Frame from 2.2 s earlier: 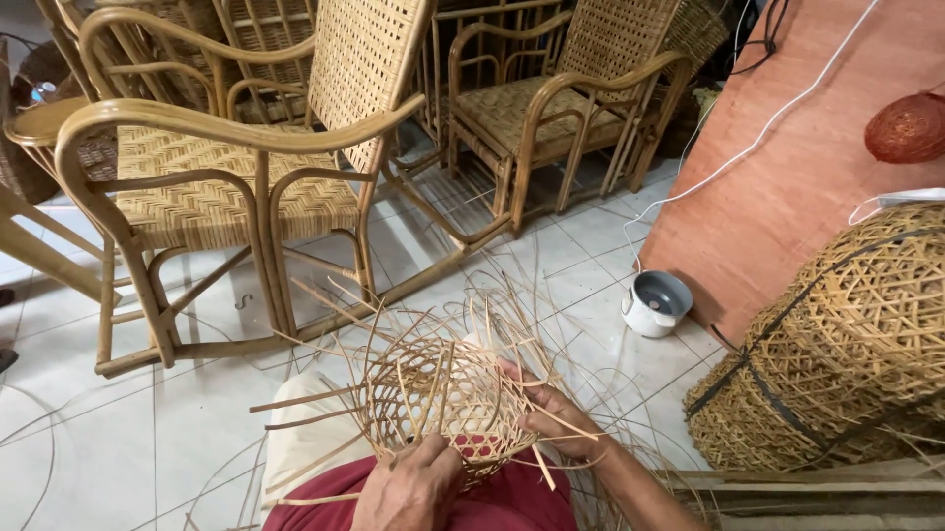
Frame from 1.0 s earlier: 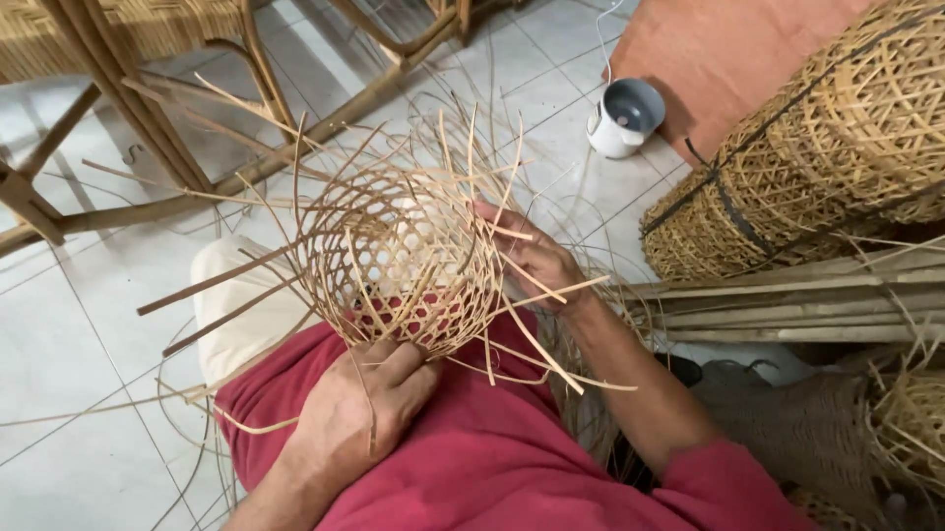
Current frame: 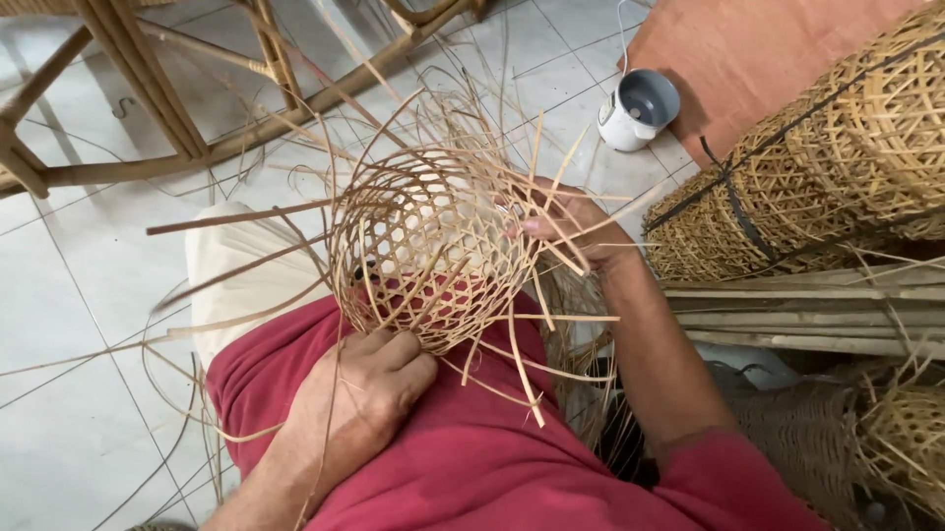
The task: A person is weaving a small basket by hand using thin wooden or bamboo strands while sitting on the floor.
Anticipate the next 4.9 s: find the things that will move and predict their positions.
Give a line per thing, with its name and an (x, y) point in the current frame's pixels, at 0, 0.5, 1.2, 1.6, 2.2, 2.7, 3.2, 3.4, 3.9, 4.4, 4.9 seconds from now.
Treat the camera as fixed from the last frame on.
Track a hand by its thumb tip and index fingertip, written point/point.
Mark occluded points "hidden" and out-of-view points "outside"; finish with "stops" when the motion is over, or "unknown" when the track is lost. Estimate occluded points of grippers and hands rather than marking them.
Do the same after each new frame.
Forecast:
small unfinished woven bamboo basket: (431, 248) (425, 227) (422, 274) (424, 274) (429, 280) (436, 281) (432, 282) (431, 282) (431, 271) (444, 271) (432, 270)
left hand: (426, 369)/(418, 381) (391, 331)/(405, 335) (392, 240)/(378, 246) (395, 251)/(383, 255) (422, 252)/(428, 237) (440, 244)/(433, 240) (443, 251)/(429, 223) (442, 259)/(424, 228) (347, 256)/(336, 213) (280, 318)/(293, 344) (261, 258)/(249, 217)
right hand: (524, 230)/(509, 183) (558, 228)/(548, 211) (464, 250)/(454, 227) (465, 255)/(468, 231) (469, 228)/(460, 213) (472, 235)/(467, 240) (451, 234)/(432, 213) (442, 237)/(422, 210) (474, 234)/(455, 229) (499, 232)/(485, 221) (475, 238)/(462, 225)

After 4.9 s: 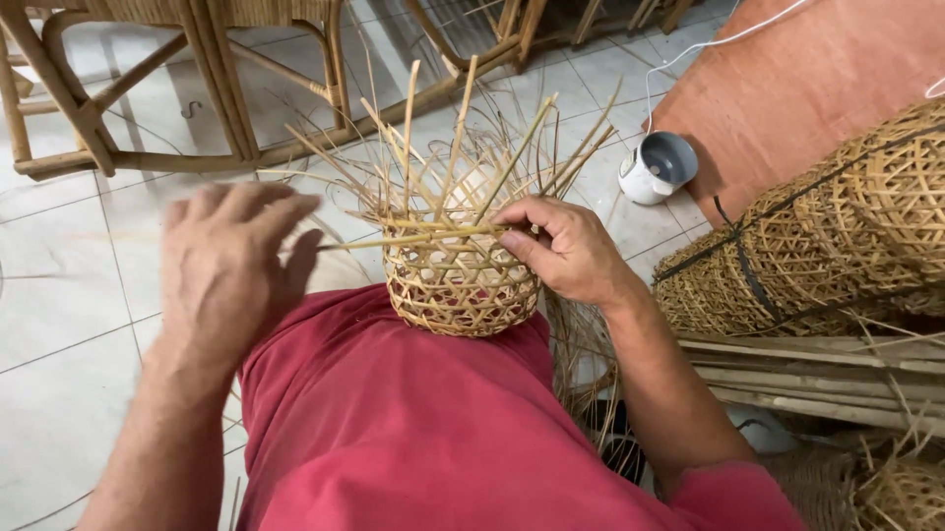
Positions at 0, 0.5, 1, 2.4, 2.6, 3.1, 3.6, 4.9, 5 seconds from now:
small unfinished woven bamboo basket: (461, 263) (461, 265) (459, 267) (484, 242) (482, 239) (435, 254) (443, 231) (382, 220) (374, 227)
left hand: (319, 230)/(316, 194) (447, 233)/(446, 228) (448, 238)/(447, 239) (413, 346)/(437, 328) (420, 341)/(437, 321) (363, 224)/(368, 212) (345, 215)/(356, 204) (279, 214)/(296, 180) (313, 232)/(296, 183)
right hand: (503, 239)/(492, 227) (484, 232)/(479, 219) (479, 239)/(472, 224) (599, 219)/(552, 208) (604, 220)/(552, 205) (527, 258)/(525, 233) (504, 258)/(531, 203) (427, 276)/(438, 225) (410, 303)/(405, 258)

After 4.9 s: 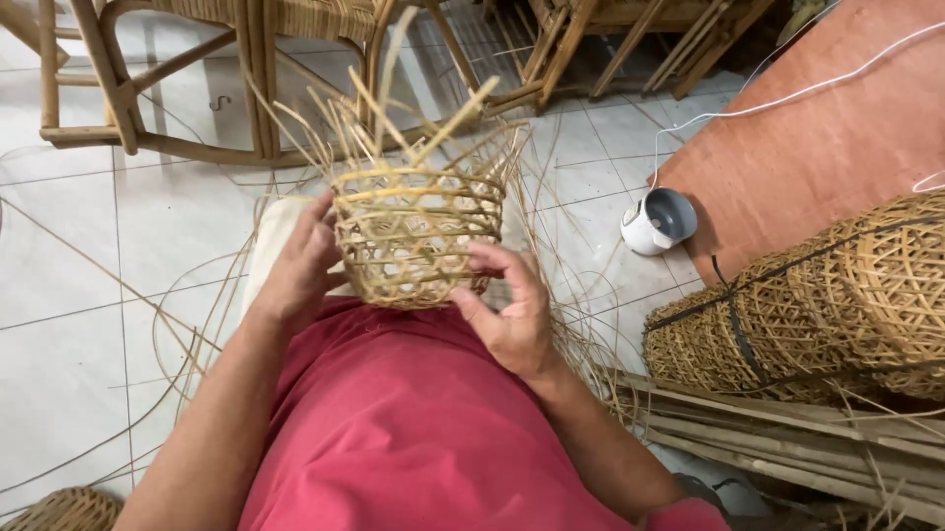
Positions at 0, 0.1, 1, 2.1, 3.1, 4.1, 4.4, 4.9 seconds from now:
small unfinished woven bamboo basket: (418, 233) (410, 239) (391, 243) (433, 253) (414, 277) (444, 263) (440, 259) (444, 267)
left hand: (331, 213)/(338, 184) (356, 235)/(337, 188) (335, 273)/(312, 202) (341, 259)/(328, 231) (380, 303)/(330, 185) (412, 300)/(419, 213) (337, 205)/(370, 193) (330, 219)/(342, 258)
right hand: (452, 292)/(470, 246) (434, 316)/(437, 272) (488, 311)/(502, 252) (510, 282)/(505, 215) (438, 277)/(455, 208) (499, 241)/(513, 210) (507, 230)/(510, 212) (526, 210)/(518, 206)

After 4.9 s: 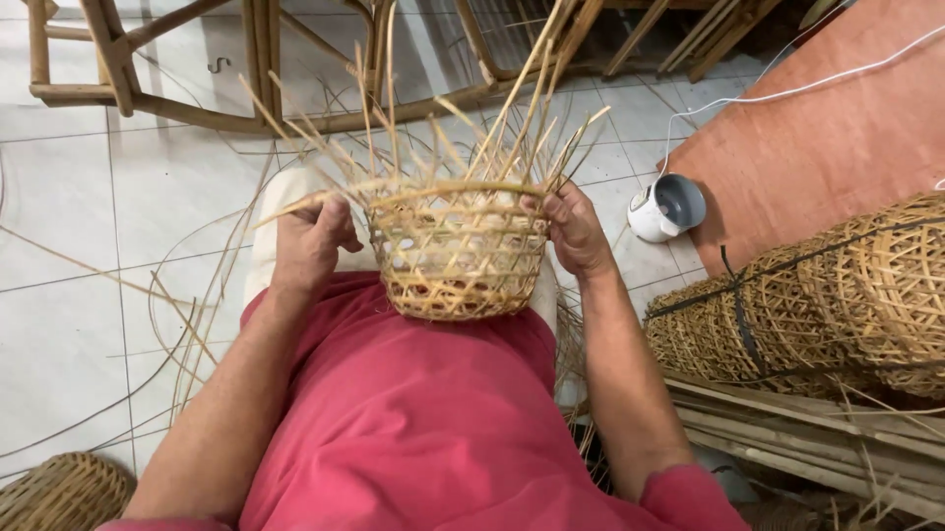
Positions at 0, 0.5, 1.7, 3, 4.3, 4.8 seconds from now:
left hand: (341, 193)/(353, 234) (379, 201)/(374, 162) (410, 229)/(361, 148) (430, 220)/(409, 178) (429, 218)/(400, 162) (453, 256)/(440, 180)
right hand: (546, 191)/(535, 186) (540, 196)/(518, 192) (500, 263)/(541, 174) (503, 221)/(480, 169) (521, 243)/(523, 192) (518, 242)/(508, 192)

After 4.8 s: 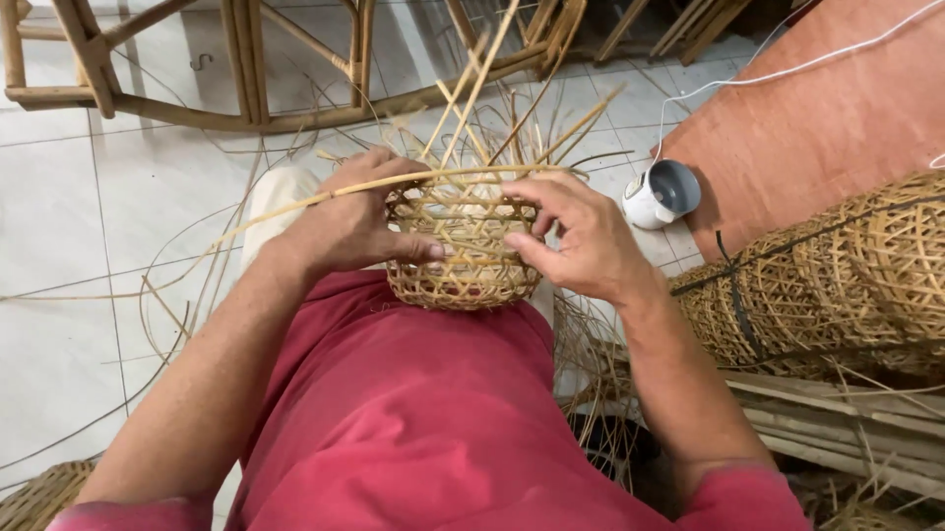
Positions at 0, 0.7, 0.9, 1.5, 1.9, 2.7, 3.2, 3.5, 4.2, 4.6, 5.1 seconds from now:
left hand: (444, 256)/(428, 178) (435, 231)/(405, 215) (433, 229)/(405, 213) (447, 230)/(429, 201) (427, 238)/(410, 168) (447, 249)/(429, 190) (451, 251)/(423, 198) (445, 255)/(423, 205) (429, 232)/(405, 164) (436, 238)/(404, 168) (432, 241)/(405, 191)
right hand: (509, 239)/(498, 189) (477, 234)/(493, 164) (483, 236)/(498, 165) (491, 245)/(505, 196) (527, 248)/(551, 183) (494, 237)/(484, 187) (481, 230)/(485, 196) (489, 236)/(494, 205) (511, 257)/(523, 196) (508, 233)/(499, 189) (493, 234)/(487, 194)

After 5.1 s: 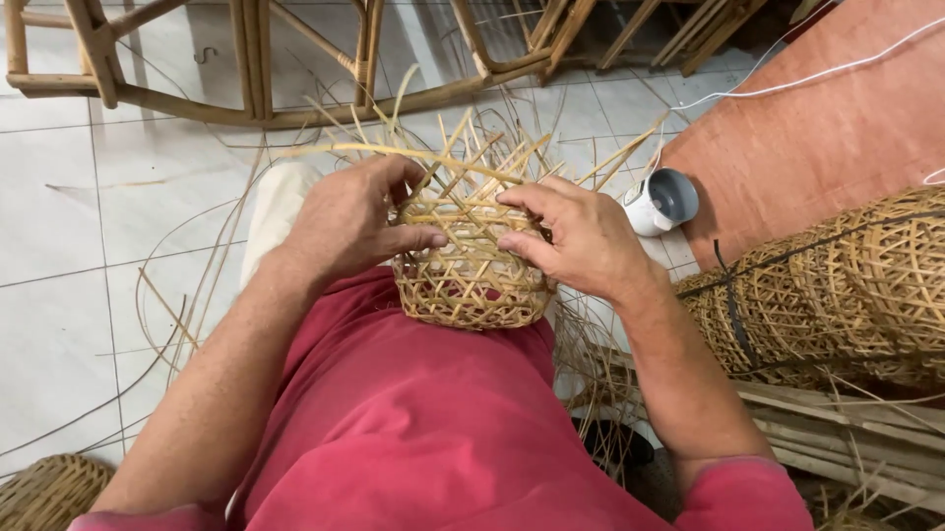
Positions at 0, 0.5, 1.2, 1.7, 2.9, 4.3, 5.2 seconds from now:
small unfinished woven bamboo basket: (472, 255) (472, 257) (468, 245) (453, 245) (479, 247) (473, 258) (488, 253)
left hand: (442, 240)/(416, 190) (445, 243)/(420, 208) (476, 239)/(468, 181) (422, 240)/(410, 182) (445, 254)/(431, 179) (469, 232)/(462, 200) (463, 265)/(435, 183)
right hand: (503, 235)/(498, 196) (502, 236)/(497, 211) (498, 232)/(494, 195) (484, 242)/(471, 190) (535, 238)/(539, 191) (502, 232)/(500, 204) (547, 239)/(549, 193)

